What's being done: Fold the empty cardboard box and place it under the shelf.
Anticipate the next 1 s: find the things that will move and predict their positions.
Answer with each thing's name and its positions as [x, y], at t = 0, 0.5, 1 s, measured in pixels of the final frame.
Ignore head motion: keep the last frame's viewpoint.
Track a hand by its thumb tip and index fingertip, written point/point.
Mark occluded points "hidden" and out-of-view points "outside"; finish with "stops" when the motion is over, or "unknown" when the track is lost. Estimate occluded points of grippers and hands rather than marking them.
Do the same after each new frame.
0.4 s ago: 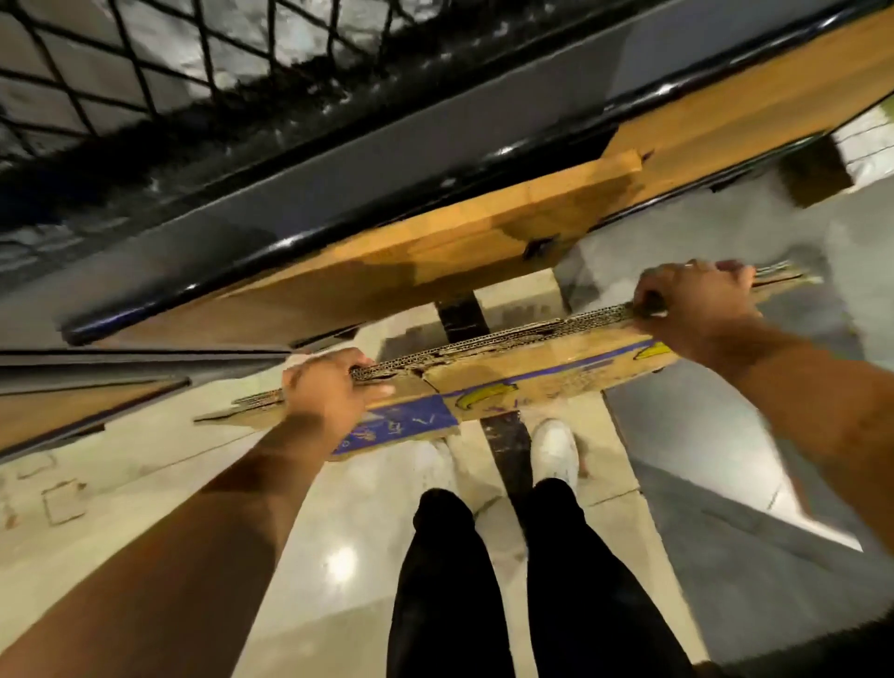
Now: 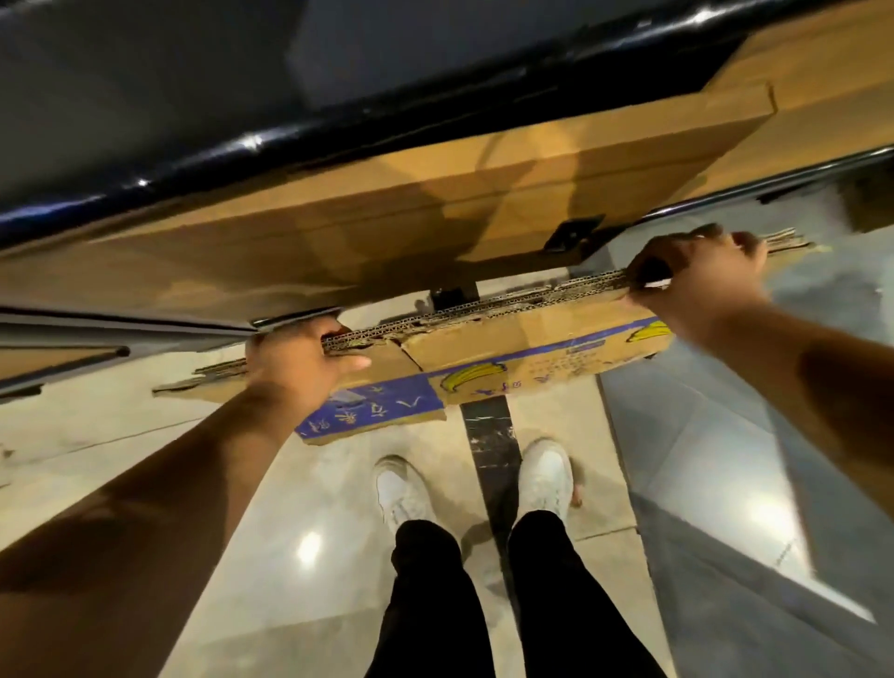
flattened cardboard box with banana print: [489, 347] [476, 326] [475, 332]
left hand: [370, 357]/[336, 332] [347, 345]/[318, 308] [363, 374]/[324, 308]
right hand: [631, 289]/[644, 274] [596, 275]/[650, 227] [585, 322]/[636, 216]

